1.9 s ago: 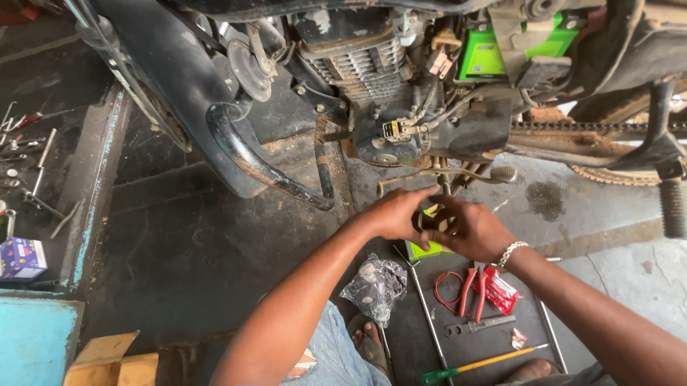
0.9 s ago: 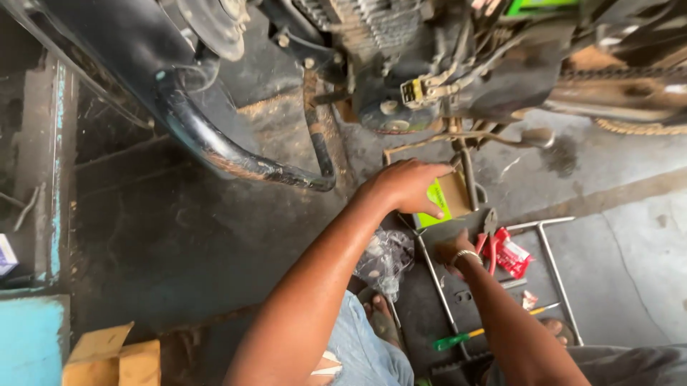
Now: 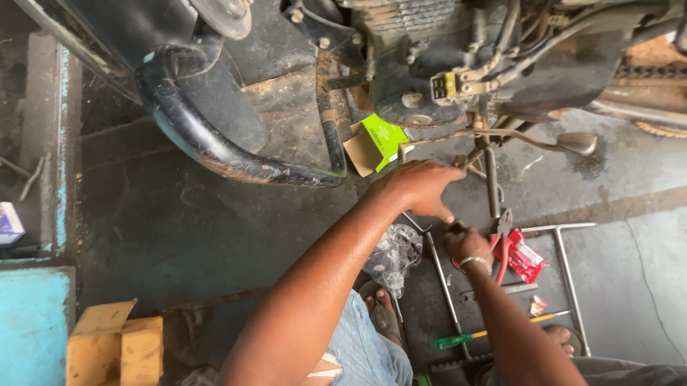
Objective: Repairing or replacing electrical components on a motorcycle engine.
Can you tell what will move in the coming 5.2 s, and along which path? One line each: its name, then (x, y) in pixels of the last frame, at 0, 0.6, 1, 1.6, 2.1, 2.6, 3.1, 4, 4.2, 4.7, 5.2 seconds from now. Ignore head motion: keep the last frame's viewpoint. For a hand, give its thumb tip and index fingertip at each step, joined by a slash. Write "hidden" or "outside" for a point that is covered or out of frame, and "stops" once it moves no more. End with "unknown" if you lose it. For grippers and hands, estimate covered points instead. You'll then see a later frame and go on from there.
red and white plastic packet: (522, 256) (512, 252) (527, 240) (612, 323) outside (652, 334) (626, 360) (617, 346) (658, 371) (666, 375) outside
left hand: (449, 223)/(463, 171) (461, 220)/(473, 175) (485, 211)/(477, 190) (548, 233)/(561, 222) (567, 224)/(590, 212) (575, 256)/(578, 213) (580, 275)/(574, 253) (587, 248)/(557, 245) (606, 257)/(580, 258) (607, 281)/(607, 255) (596, 292)/(591, 294)
right hand: (451, 232)/(470, 236) (504, 257)/(532, 258) (528, 241)/(536, 237) (608, 274)/(599, 263) (633, 306)/(646, 323) (627, 282)/(632, 269) (612, 269)/(592, 262) (581, 281)/(587, 253) (619, 272)/(612, 259) (621, 283)/(611, 280) (662, 294)/(685, 312)

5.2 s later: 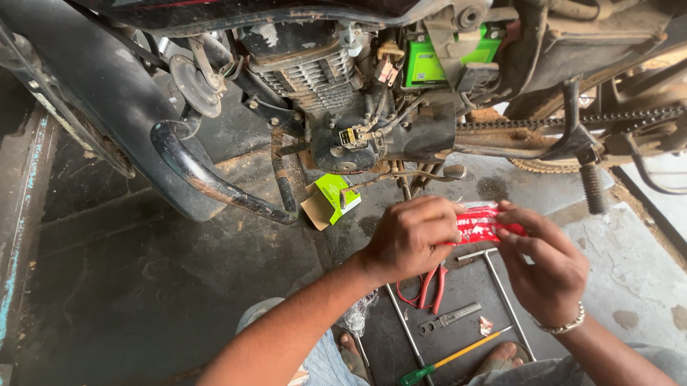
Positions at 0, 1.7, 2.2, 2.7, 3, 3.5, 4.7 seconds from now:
red and white plastic packet: (480, 224) (492, 294) (493, 347) outside (520, 371) (476, 228) (458, 239)
left hand: (460, 238)/(455, 237) (500, 312)/(503, 277) unknown
right hand: (496, 231)/(507, 236) (534, 285)/(524, 265) unknown

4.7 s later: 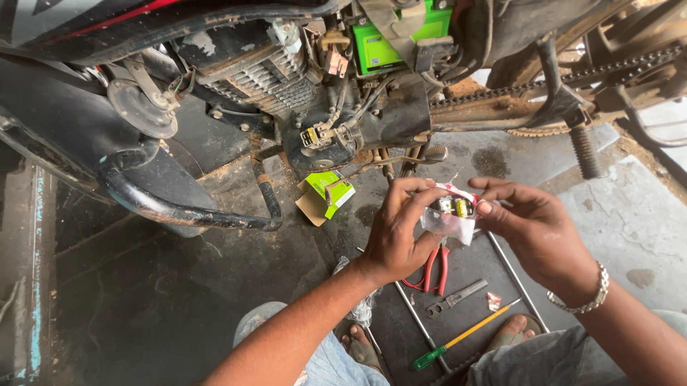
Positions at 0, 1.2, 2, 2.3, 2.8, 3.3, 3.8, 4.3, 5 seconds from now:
red and white plastic packet: (451, 218) (457, 328) stops
new relay with yellow coil: (454, 207) (449, 211) (436, 257) (430, 224) (426, 229) (421, 234) (416, 239) stops
left hand: (447, 227)/(442, 190) (449, 231)/(434, 201) (404, 215)/(393, 173) (396, 216)/(384, 184) (388, 242)/(386, 209) (385, 260)/(380, 235) outside (189, 277)/(183, 253) outside
right hand: (488, 210)/(480, 207) (473, 220)/(461, 198) (430, 267)/(425, 247) (425, 245)/(423, 236) (417, 240)/(415, 226) (412, 248)/(410, 239) (437, 293)/(427, 277) (395, 311)/(384, 300) (435, 270)/(407, 248)

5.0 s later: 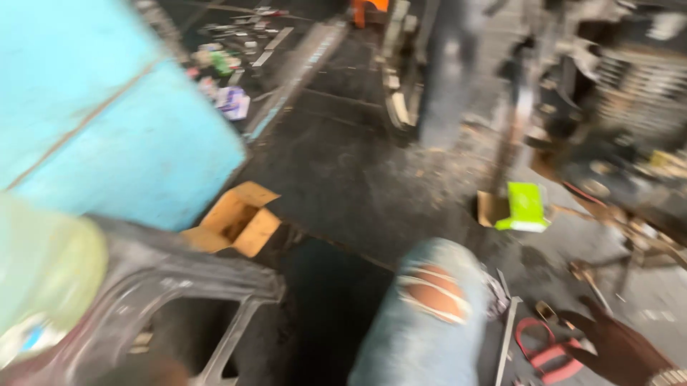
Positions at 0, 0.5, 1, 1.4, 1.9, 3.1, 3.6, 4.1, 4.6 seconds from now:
ratchet wrench with black handle: hidden hidden (340, 352) (369, 353) (601, 333) outside outside outside (682, 232)
old wired relay with yellow coil: (660, 161) (660, 161) (660, 161) (660, 161) (660, 161) (643, 168) (644, 178) (650, 180) (656, 186)
left hand: (317, 295)/(309, 222) (288, 236)/(298, 232) (233, 212)/(291, 198) (337, 313)/(385, 330) (610, 282)/(627, 282) (664, 191)/(649, 162) outside/(664, 175) (684, 191)/(665, 169) (684, 191)/(667, 169)
right hand: (567, 349)/(556, 307) (588, 369)/(590, 329) (581, 380)/(581, 343) outside/(598, 352) (600, 342)/(571, 331) outside outside outside outside

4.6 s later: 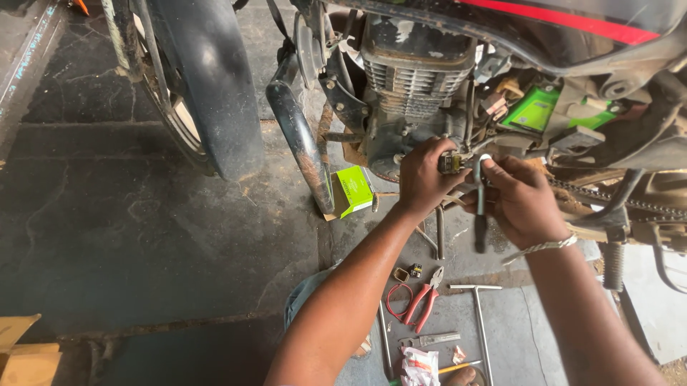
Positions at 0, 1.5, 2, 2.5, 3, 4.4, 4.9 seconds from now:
ratchet wrench with black handle: (481, 203) (477, 200) (481, 201) (474, 204) (477, 171) (482, 170) (476, 201)
right hand: (494, 160)/(483, 163) (486, 180)/(467, 160) (487, 159)/(473, 167) (489, 158)/(482, 165) (472, 164)/(470, 158) (470, 181)/(485, 185) (464, 179)/(490, 152)

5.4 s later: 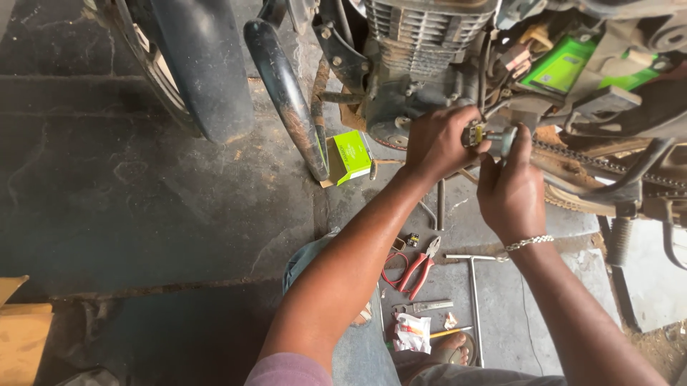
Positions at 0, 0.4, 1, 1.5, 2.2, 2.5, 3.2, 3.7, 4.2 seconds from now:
ratchet wrench with black handle: (501, 161) (500, 155) (504, 148) (490, 175) (502, 167) (469, 174) (468, 178) (467, 191) (507, 168)
old wired relay with yellow coil: (474, 134) (470, 132) (474, 134) (460, 141) (469, 137) (466, 139) (471, 142) stops
left hand: (489, 137)/(478, 114) (491, 132)/(480, 104) (491, 135)/(478, 123) (481, 147)/(478, 120) (484, 148)/(481, 122) (483, 146)/(481, 117) (484, 148)/(487, 121) (481, 153)/(485, 123) (482, 151)/(492, 120)
right hand: (488, 155)/(524, 123) (493, 155)/(527, 121) (507, 147)/(525, 105) (479, 183)/(511, 127) (501, 166)/(514, 114) (482, 157)/(494, 138) (476, 170)/(484, 149) (483, 182)/(510, 133) (504, 168)/(513, 134)

